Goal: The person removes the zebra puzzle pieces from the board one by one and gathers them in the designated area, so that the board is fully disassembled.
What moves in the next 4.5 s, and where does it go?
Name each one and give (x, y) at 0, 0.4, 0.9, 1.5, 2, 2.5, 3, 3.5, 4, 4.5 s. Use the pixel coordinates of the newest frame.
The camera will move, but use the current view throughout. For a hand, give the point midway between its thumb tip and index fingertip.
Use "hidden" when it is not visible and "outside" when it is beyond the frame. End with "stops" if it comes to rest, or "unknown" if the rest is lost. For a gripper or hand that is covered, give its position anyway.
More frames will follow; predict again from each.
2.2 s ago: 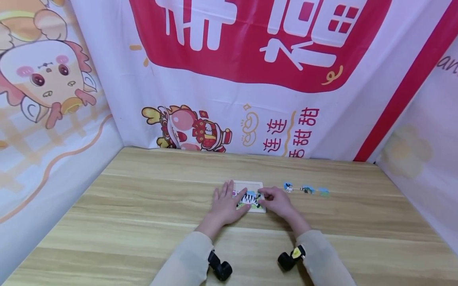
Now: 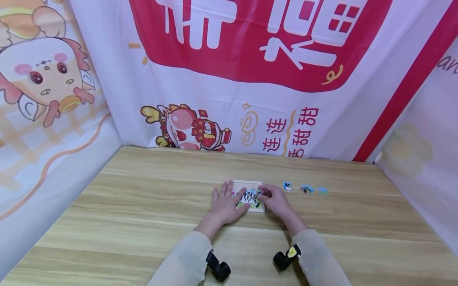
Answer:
zebra rump puzzle piece: (255, 193) (258, 185) (282, 185) (312, 187) (329, 195) (331, 203) (329, 206) stops
right hand: (254, 191) (259, 184) (282, 182) (313, 185) (330, 193) (331, 202) (328, 204) (328, 205) (328, 205) (328, 201)

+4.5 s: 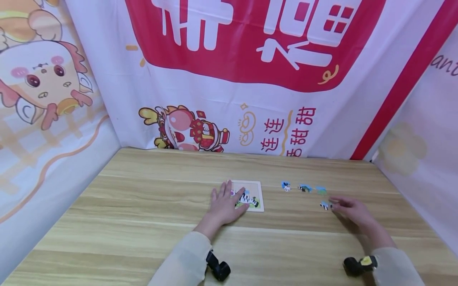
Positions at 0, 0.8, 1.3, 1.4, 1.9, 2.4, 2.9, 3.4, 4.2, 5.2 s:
right hand: (327, 200) (309, 184) (270, 179) (264, 181) (249, 188) (244, 193) (243, 194) (243, 193) (243, 191) (239, 197)

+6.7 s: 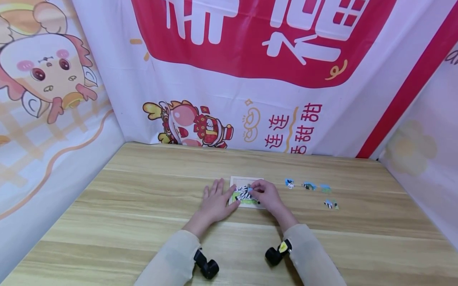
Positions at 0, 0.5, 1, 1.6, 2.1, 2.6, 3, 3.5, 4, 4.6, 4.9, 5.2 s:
striped zebra body puzzle piece: (246, 191) (250, 189) (262, 186) (289, 186) (312, 190) (316, 197) (314, 200) stops
right hand: (246, 189) (250, 185) (262, 181) (288, 181) (312, 184) (314, 191) (313, 194) (313, 194) (313, 193) (313, 189) (309, 185) (290, 182)

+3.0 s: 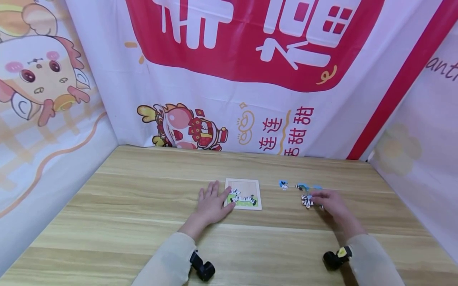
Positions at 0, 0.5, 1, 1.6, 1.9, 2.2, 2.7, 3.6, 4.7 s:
right hand: (306, 195) (306, 195) (306, 194) (306, 190) (302, 186) (284, 183) (253, 182) (234, 191) (233, 191)

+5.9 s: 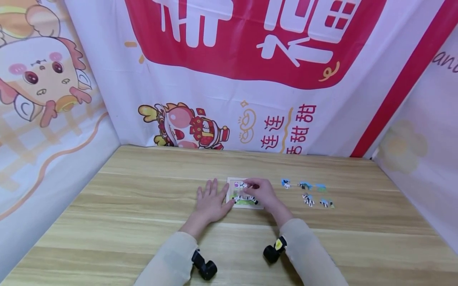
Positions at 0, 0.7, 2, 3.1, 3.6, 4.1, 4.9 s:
zebra pink muzzle puzzle piece: (241, 185) (262, 181) (293, 193) (290, 196) stops
right hand: (239, 185) (261, 180) (291, 192) (288, 195) (288, 196) (290, 195) (290, 189)

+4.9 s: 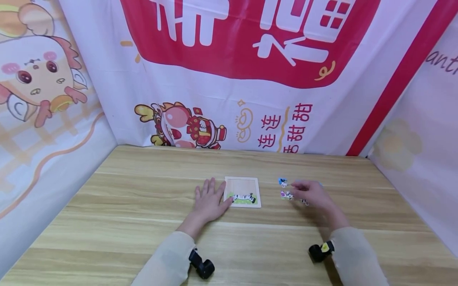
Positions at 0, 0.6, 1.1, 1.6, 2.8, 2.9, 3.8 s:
left hand: (226, 189) (240, 199) (241, 201) unknown
right hand: (287, 188) (262, 190) (252, 197) (250, 199) (250, 198) (250, 199) (250, 204)

